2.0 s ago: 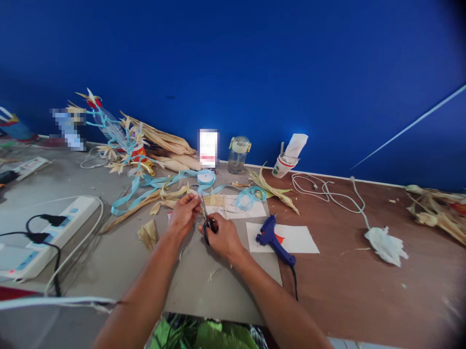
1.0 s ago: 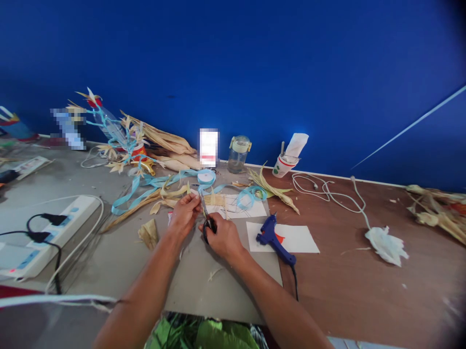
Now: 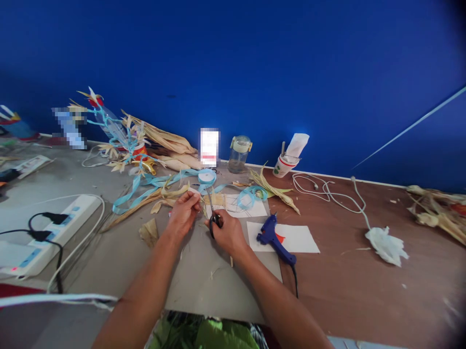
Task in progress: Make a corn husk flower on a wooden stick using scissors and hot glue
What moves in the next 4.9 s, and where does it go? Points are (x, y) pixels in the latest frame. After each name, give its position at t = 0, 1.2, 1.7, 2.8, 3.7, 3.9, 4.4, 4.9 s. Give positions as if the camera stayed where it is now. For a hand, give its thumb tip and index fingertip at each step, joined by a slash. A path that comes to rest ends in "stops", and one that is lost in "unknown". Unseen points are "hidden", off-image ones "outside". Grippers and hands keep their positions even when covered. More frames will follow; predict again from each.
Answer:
black-handled scissors: (213, 214) (232, 206) (230, 202) (232, 199) stops
small corn husk petal piece: (195, 192) (198, 193) (202, 193) (222, 201) (210, 200) (218, 202) (217, 203) (223, 206)
left hand: (202, 196)/(197, 199) (206, 198)/(202, 197) (208, 199)/(206, 196) (221, 209)/(220, 205) (213, 200)/(209, 204) (217, 203)/(215, 207) (217, 203)/(216, 209) (221, 207)/(217, 212)
right hand: (208, 221)/(210, 216) (224, 211)/(235, 198) (228, 211)/(237, 199) (228, 207)/(228, 203) (229, 203)/(227, 201) (224, 206)/(224, 207) (231, 204)/(231, 208) (234, 203)/(234, 207)

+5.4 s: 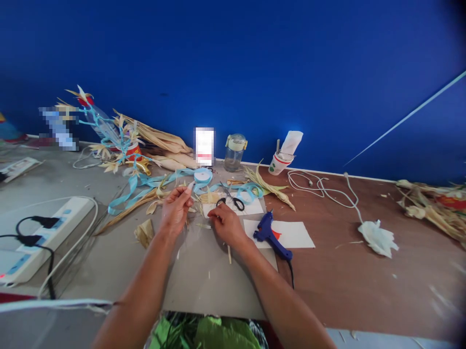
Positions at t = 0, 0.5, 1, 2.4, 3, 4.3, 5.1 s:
small corn husk petal piece: (190, 188) (194, 189) (191, 187) (201, 196) (211, 206) (219, 207) (219, 208)
left hand: (192, 191)/(188, 191) (195, 192)/(192, 193) (193, 191)/(189, 192) (199, 199)/(202, 198) (208, 212)/(213, 211) (214, 206)/(210, 208) (214, 203)/(215, 208)
right hand: (214, 217)/(208, 218) (209, 227)/(209, 226) (216, 218)/(216, 221) (235, 199)/(234, 204) (234, 199)/(233, 203) (227, 203)/(227, 206) (226, 205)/(226, 207)

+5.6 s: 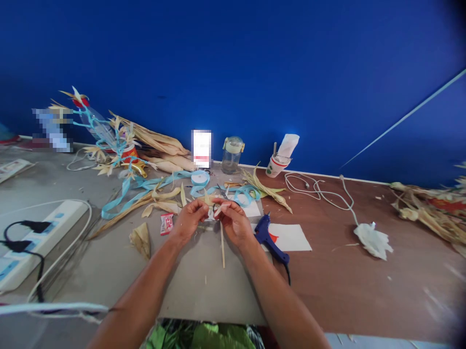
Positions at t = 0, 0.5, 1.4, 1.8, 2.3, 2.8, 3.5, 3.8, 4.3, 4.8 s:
small corn husk petal piece: (216, 211) (215, 214) (214, 210) (218, 209) (218, 208) (218, 209) (217, 210) (216, 214) (201, 197) (204, 200)
left hand: (210, 206)/(207, 212) (209, 208)/(207, 214) (206, 204)/(204, 204) (215, 211)/(214, 206) (216, 211)/(216, 208) (216, 210)/(214, 211) (216, 210)/(215, 215) (217, 216)/(215, 218) (205, 201)/(202, 206) (206, 202)/(203, 207)
right hand: (223, 209)/(224, 210) (220, 211)/(221, 213) (223, 206)/(224, 208) (223, 205)/(224, 208) (222, 205)/(223, 208) (220, 206)/(221, 209) (219, 208)/(219, 214) (217, 211)/(218, 216) (222, 216)/(225, 212) (223, 227)/(221, 215)

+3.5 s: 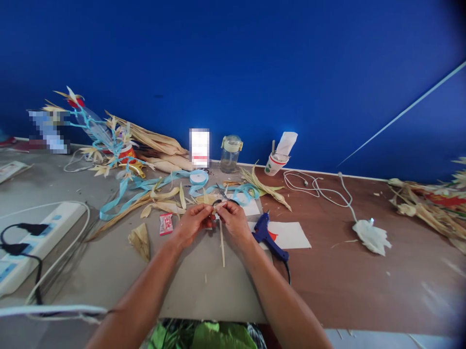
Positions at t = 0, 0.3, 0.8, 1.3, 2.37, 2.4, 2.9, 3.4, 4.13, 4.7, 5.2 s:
small corn husk petal piece: (216, 209) (215, 213) (200, 196) (202, 199) (189, 193) (187, 192) (175, 187) (177, 186) (176, 187) (178, 187) (181, 188)
thin wooden stick: (222, 239) (222, 239) (222, 239) (221, 248) (211, 233) (214, 230) (224, 223) (225, 219) stops
left hand: (214, 209)/(214, 215) (216, 215)/(214, 217) (203, 201)/(201, 205) (205, 202)/(202, 206) (193, 196)/(192, 200) (191, 195)/(190, 199) (181, 190)/(179, 194) (182, 191)/(180, 194) (182, 191)/(181, 195) (183, 192)/(182, 196) (187, 193)/(185, 197)
right hand: (218, 207)/(218, 213) (216, 210)/(217, 215) (221, 215)/(224, 211) (223, 226)/(221, 214) (214, 225)/(212, 208) (216, 224)/(215, 207) (211, 213)/(208, 212) (215, 206)/(213, 208) (192, 219)/(192, 218) (192, 226)/(191, 225) (205, 212)/(203, 206)

